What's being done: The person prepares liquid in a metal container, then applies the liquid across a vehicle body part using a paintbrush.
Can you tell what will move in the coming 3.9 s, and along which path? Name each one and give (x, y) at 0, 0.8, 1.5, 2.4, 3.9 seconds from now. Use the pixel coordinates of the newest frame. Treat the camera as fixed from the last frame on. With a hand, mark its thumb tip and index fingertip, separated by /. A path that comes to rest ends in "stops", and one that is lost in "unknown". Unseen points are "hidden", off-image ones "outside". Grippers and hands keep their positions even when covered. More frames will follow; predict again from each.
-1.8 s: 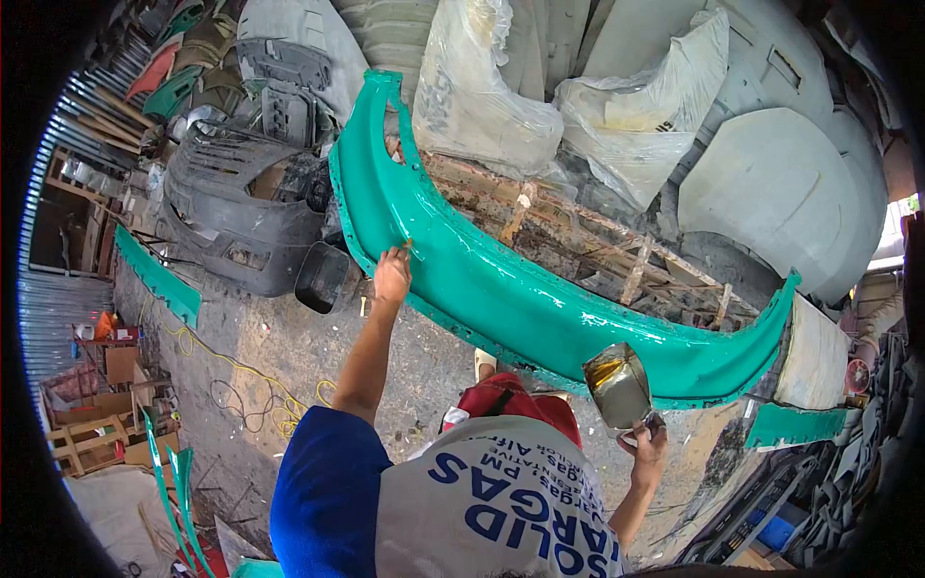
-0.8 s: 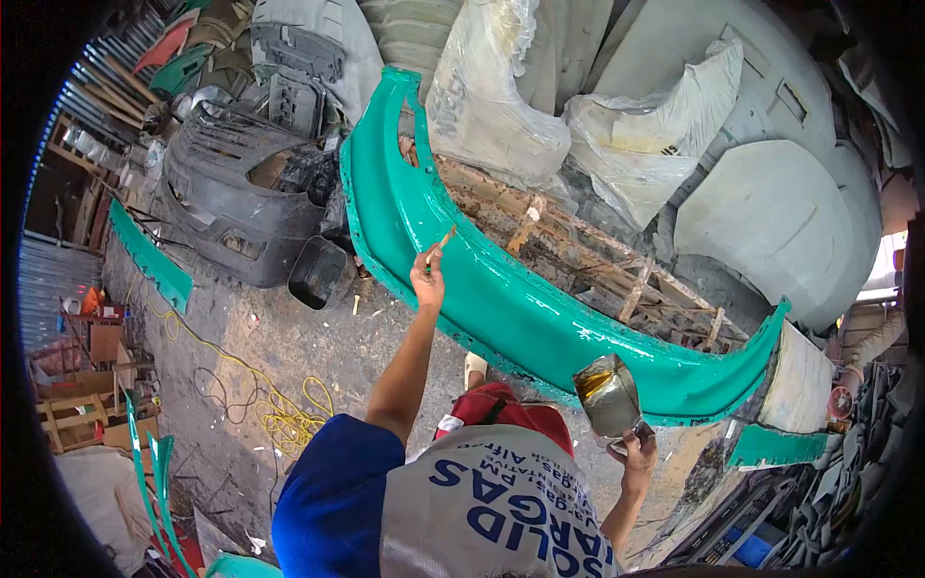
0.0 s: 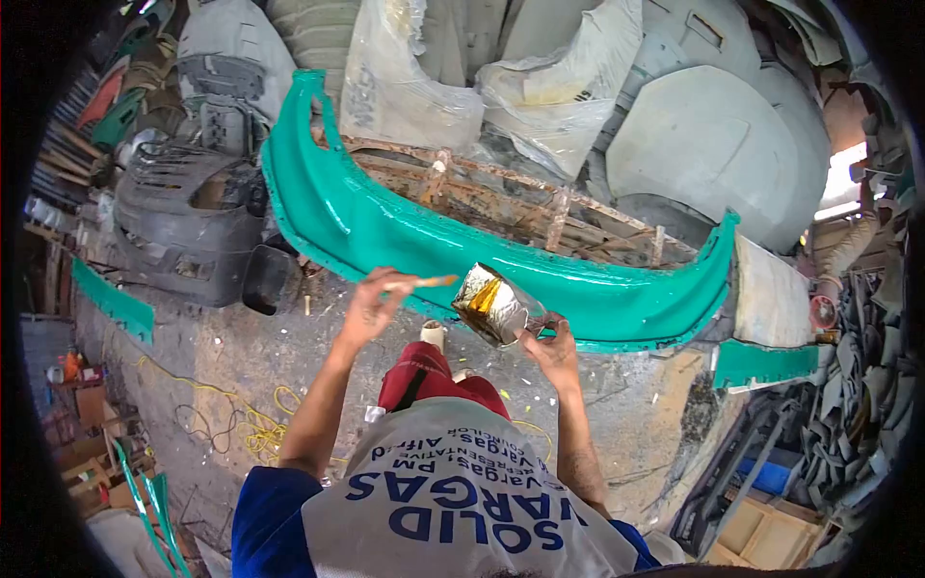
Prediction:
small wooden-handled paintbrush: (422, 283) (367, 253) (348, 193) (328, 176) (339, 201)
open metal can with handle: (496, 306) (414, 262) (426, 255) (440, 290) (438, 289)
left hand: (408, 289)/(416, 279) (347, 248)/(357, 250) (334, 192)/(341, 193) (318, 177)/(327, 176) (338, 211)/(349, 202)
right hand: (519, 334)/(545, 317) (424, 282)/(462, 275) (436, 277)/(461, 279) (452, 311)/(471, 319) (448, 312)/(468, 320)

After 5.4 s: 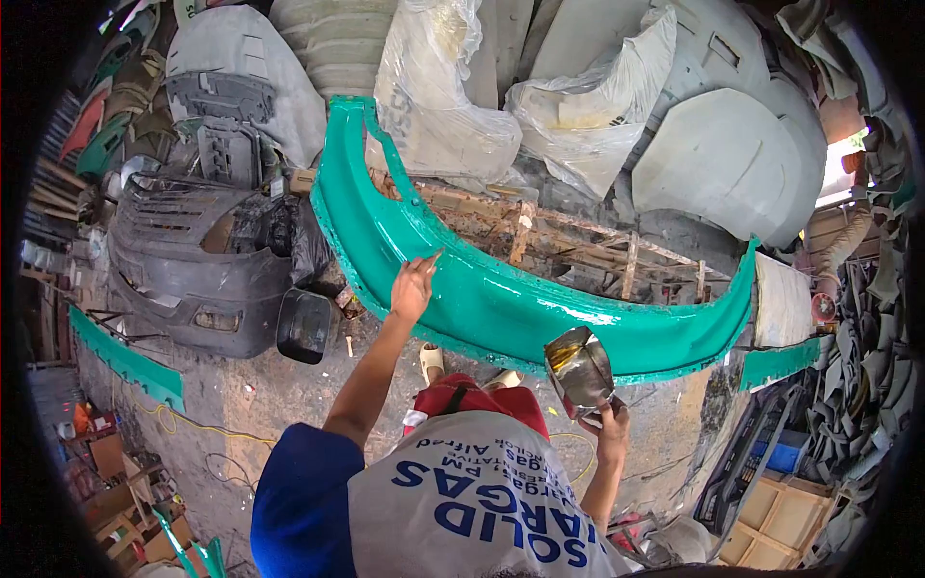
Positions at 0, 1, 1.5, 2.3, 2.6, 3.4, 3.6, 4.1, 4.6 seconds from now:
small wooden-handled paintbrush: (431, 262) (448, 284) (487, 292) (465, 320) (508, 322) (448, 282) (451, 270) (448, 262) (451, 283)
open metal can with handle: (580, 370) (611, 358) (619, 363) (606, 359) (567, 346) (527, 340) (560, 358) (593, 393) (611, 405)
left hand: (431, 274)/(440, 256) (445, 296)/(455, 285) (486, 300)/(492, 289) (462, 333)/(464, 319) (498, 327)/(504, 319) (439, 271)/(440, 274) (443, 280)/(451, 270) (444, 267)/(455, 267) (441, 286)/(448, 286)
right hand: (601, 400)/(605, 395) (634, 385)/(638, 372) (642, 387)/(645, 375) (627, 382)/(632, 369) (586, 367)/(600, 350) (542, 370)/(558, 366) (574, 390)/(582, 389) (603, 425)/(610, 425) (622, 435)/(623, 434)

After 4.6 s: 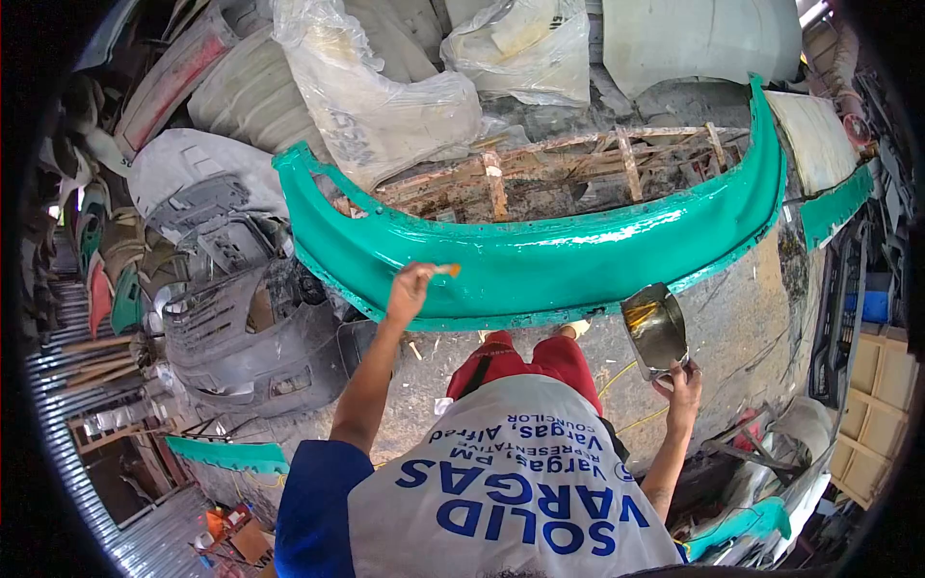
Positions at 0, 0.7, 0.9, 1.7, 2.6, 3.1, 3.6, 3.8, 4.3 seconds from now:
small wooden-handled paintbrush: (439, 270) (463, 292) (444, 279) (437, 282) (416, 243) (461, 299) (411, 258) (431, 268) (431, 285)
open metal can with handle: (655, 329) (650, 327) (646, 327) (643, 326) (643, 326) (635, 318) (625, 328) (621, 330) (612, 332)
left hand: (431, 278)/(437, 274) (454, 295)/(459, 291) (435, 280)/(438, 278) (429, 304)/(433, 290) (401, 247)/(404, 247) (452, 307)/(461, 294) (407, 269)/(411, 263) (429, 288)/(432, 274) (426, 295)/(432, 283)
right hand: (674, 362)/(681, 356) (668, 360)/(676, 354) (670, 360)/(677, 353) (666, 358)/(677, 351) (664, 359)/(671, 350) (658, 351)/(668, 342) (645, 363)/(657, 354) (642, 366)/(655, 357) (634, 368)/(646, 357)

